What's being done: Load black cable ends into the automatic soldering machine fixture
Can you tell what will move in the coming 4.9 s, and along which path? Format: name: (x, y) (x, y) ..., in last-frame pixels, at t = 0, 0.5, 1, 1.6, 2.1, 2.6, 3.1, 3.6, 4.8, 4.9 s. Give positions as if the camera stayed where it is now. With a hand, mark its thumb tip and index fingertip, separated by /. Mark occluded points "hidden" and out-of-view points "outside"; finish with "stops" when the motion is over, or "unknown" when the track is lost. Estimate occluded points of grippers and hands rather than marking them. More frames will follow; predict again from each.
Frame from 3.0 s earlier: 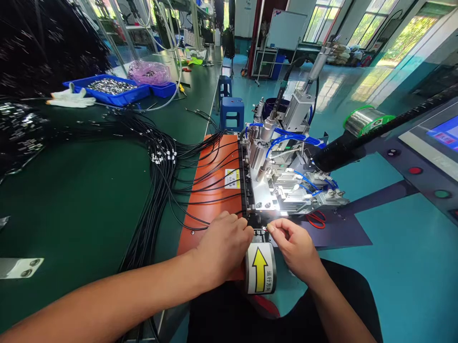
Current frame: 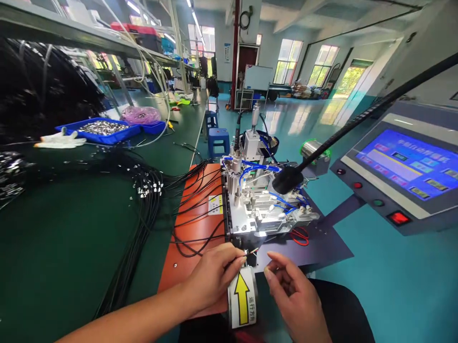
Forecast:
black cable: (248, 253) (250, 258) (248, 254) (248, 254) (246, 256) (250, 258) (250, 262) (251, 265) (243, 255) (243, 254)
left hand: (244, 259)/(247, 266) (246, 261)/(247, 266) (245, 258)/(240, 272) (244, 258)/(239, 270) (244, 260)/(238, 273) (245, 264)/(242, 275) (244, 264)/(241, 276) (244, 268)/(238, 280) (236, 258)/(238, 264) (235, 257)/(238, 264)
right hand: (269, 271)/(267, 256) (269, 269)/(264, 258) (263, 273)/(257, 252) (258, 269)/(252, 261) (250, 263)/(247, 268) (258, 262)/(256, 259) (258, 264)/(257, 263) (259, 260)/(260, 269) (255, 249)/(259, 265) (254, 248)/(257, 263)

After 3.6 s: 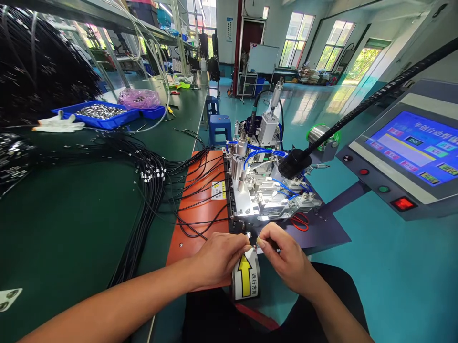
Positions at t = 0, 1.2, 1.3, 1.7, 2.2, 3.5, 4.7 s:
black cable: (253, 245) (246, 236) stops
left hand: (247, 248)/(241, 258) (239, 239)/(240, 245) (238, 238)/(240, 244) (235, 238)/(241, 242) (233, 239)/(240, 242) (233, 241)/(239, 244) (230, 239)/(238, 245)
right hand: (261, 240)/(262, 249) (257, 232)/(260, 245) (256, 231)/(259, 244) (254, 231)/(256, 242) (254, 230)/(256, 242) (256, 232)/(255, 241) (255, 230)/(249, 232)

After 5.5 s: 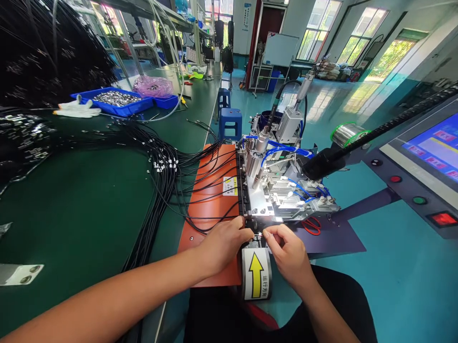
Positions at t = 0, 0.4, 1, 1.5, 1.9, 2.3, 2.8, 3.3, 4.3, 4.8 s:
black cable: (256, 235) (254, 234) (214, 227) stops
black cable: hidden hidden hidden hidden (154, 228) (239, 251) (273, 249) (263, 241) (265, 237) (266, 241)
left hand: (240, 237)/(247, 244) (235, 241)/(241, 246) (232, 236)/(235, 244) (154, 216)/(145, 214) (169, 205)/(159, 208) (230, 251)/(232, 249) (267, 249)/(268, 254) (258, 245)/(254, 253) (261, 243)/(259, 250) (263, 247)/(257, 254)
right hand: (266, 232)/(264, 239) (265, 232)/(264, 240) (240, 296)/(237, 306) (233, 291)/(231, 302) (217, 322)/(205, 278) (254, 259)/(251, 258) (281, 250)/(278, 247) (280, 259)/(278, 237) (272, 241)/(268, 243) (280, 235)/(276, 244)

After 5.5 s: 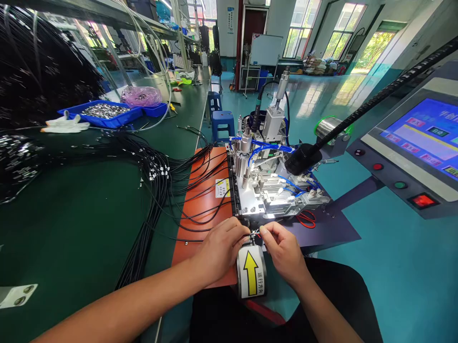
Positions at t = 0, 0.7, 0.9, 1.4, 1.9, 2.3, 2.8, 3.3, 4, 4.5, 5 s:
black cable: (253, 233) (250, 235) (250, 235) (250, 235) (252, 235) (252, 235) (252, 235) (253, 234) (252, 234) (249, 235) (210, 222)
left hand: (246, 238)/(251, 238) (240, 239)/(251, 237) (240, 240)/(250, 237) (238, 240)/(250, 238) (240, 241)/(251, 239) (240, 242)/(251, 239) (241, 243)/(249, 243) (240, 244)/(248, 243) (242, 243)/(249, 242) (236, 239)/(239, 242) (215, 221)/(219, 227)
right hand: (261, 228)/(261, 239) (259, 228)/(258, 239) (259, 227)/(258, 238) (259, 228)/(258, 238) (262, 228)/(259, 237) (261, 235)/(257, 239) (263, 235)/(260, 242) (264, 229)/(258, 232) (260, 230)/(258, 236) (259, 229)/(257, 239) (252, 272)/(247, 280)

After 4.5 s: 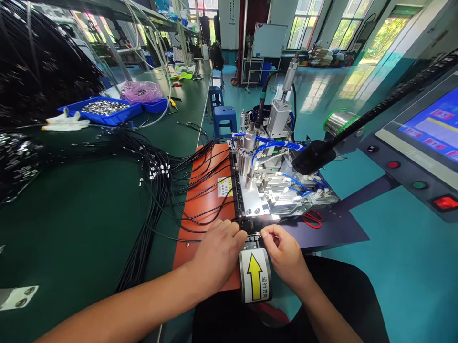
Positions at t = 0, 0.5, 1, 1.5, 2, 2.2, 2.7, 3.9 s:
black cable: (252, 235) (211, 223) stops
black cable: hidden hidden hidden (141, 245) (159, 280) (183, 287) (252, 250) (265, 239)
left hand: (239, 241)/(242, 244) (217, 223)/(221, 229) (150, 246)/(141, 243) (139, 246)/(133, 255) (181, 246)/(181, 239) (202, 240)/(201, 223) (221, 247)/(210, 255) (263, 242)/(257, 256)
right hand: (263, 230)/(261, 240) (256, 278)/(251, 286) (246, 288)/(241, 295) (244, 289)/(242, 300) outside/(193, 308) outside (285, 256)/(272, 243) (277, 252)/(275, 231)

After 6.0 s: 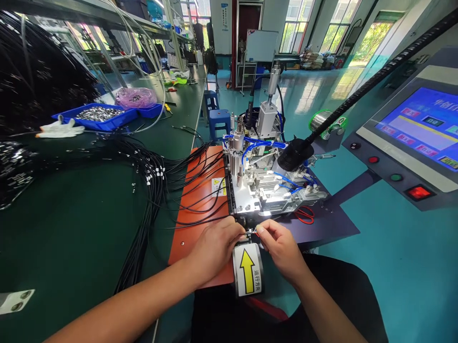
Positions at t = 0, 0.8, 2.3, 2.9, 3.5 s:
left hand: (241, 235)/(243, 241) (236, 235)/(243, 240) (235, 239)/(241, 241) (234, 239)/(236, 244) (232, 239)/(229, 245)

